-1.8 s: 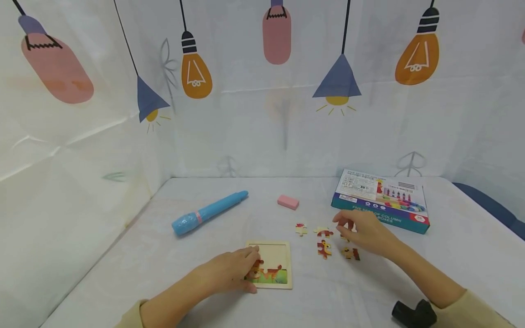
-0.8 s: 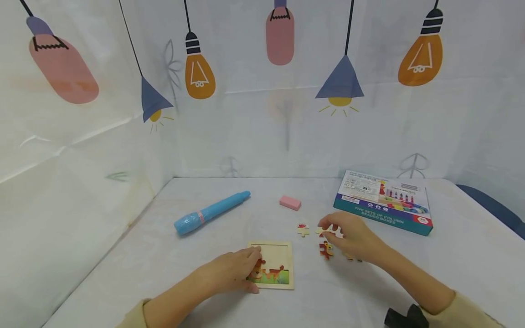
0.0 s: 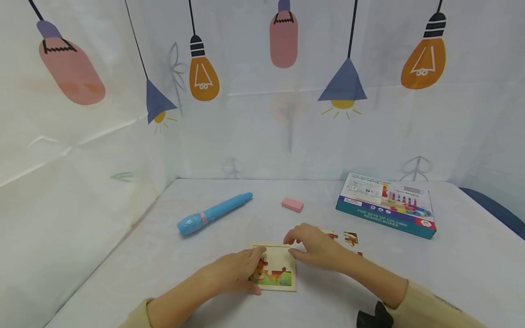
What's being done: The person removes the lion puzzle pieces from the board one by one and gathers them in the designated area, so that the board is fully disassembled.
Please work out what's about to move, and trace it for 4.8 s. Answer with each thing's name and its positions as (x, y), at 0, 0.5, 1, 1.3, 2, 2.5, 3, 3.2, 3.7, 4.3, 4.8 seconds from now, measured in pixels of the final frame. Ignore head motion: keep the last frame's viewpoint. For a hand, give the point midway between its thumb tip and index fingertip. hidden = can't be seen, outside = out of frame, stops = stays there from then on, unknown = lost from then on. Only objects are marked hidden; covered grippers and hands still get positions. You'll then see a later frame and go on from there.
right hand: (288, 253) (268, 262) (266, 266) (263, 268) (259, 273) (259, 273) (260, 273) (261, 272) (262, 265) (264, 264) (267, 258)

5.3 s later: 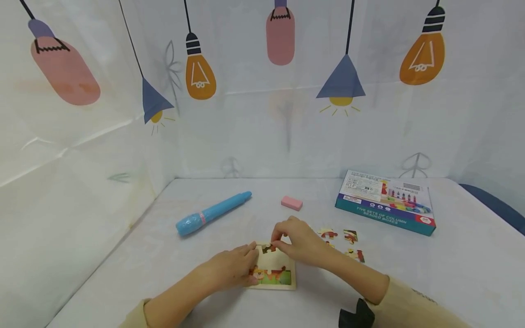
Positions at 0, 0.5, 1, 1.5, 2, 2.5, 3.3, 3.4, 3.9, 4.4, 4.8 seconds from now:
orange and green lion puzzle piece: (268, 249) (287, 239) (300, 242) (305, 245) (307, 248) (308, 250) (307, 250) (306, 250) (306, 251) stops
right hand: (273, 247) (292, 238) (305, 239) (310, 242) (312, 245) (312, 247) (309, 254) (309, 254) (309, 254) (303, 250) (294, 263)

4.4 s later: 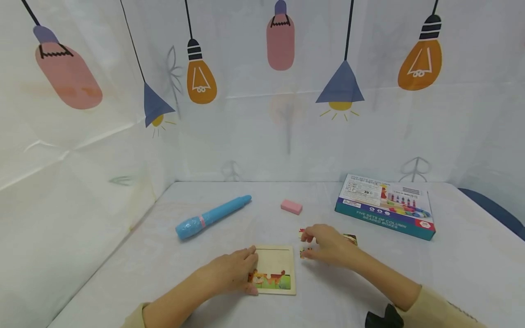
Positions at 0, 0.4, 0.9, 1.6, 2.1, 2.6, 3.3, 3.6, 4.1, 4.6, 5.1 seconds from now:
left hand: (258, 280) (258, 280) (258, 280) (259, 280) (270, 293) (269, 296) (267, 299) stops
right hand: (302, 253) (293, 266) (287, 284) (284, 287) (285, 287) (285, 288) (284, 286) (284, 286) (282, 284) (286, 281) (287, 280)

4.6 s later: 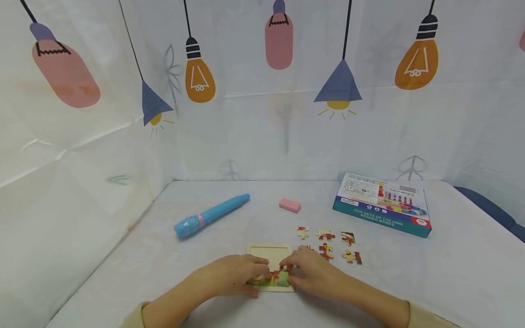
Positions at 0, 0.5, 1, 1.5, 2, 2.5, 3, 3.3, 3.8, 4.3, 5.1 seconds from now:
green corner puzzle piece: (282, 278) (282, 277) (282, 278) (283, 279) (284, 279) (295, 271) (308, 274) (319, 275) (336, 273) (354, 277) (357, 277)
right hand: (285, 279) (286, 278) (286, 278) (284, 278) (285, 276) (298, 266) (311, 267) (321, 268) (339, 267) (355, 269) (359, 269)

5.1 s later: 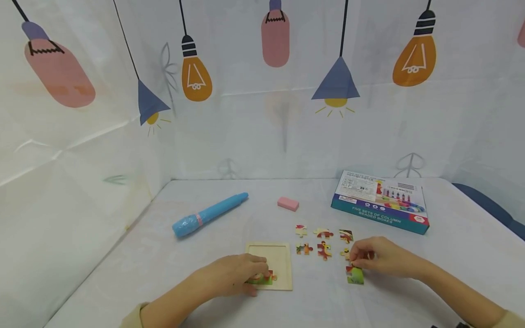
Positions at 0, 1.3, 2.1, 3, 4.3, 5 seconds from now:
right hand: (357, 267) (355, 269) (336, 262) (297, 244) (271, 280) (271, 287)

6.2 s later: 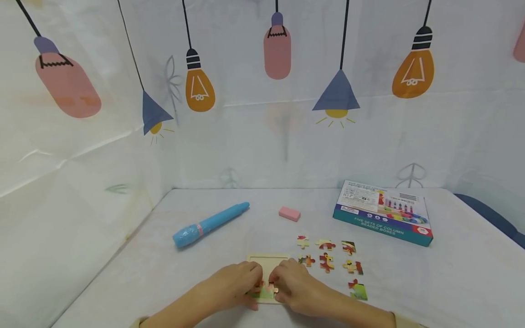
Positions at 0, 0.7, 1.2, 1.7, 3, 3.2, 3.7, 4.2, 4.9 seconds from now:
green and orange edge puzzle piece: (267, 292) (266, 290) (266, 292) (266, 293) (283, 283) (289, 280) (306, 276) (318, 280) (331, 283)
right hand: (274, 296) (273, 290) (271, 292) (272, 296) (290, 283) (296, 280) (313, 275) (326, 277) (340, 280)

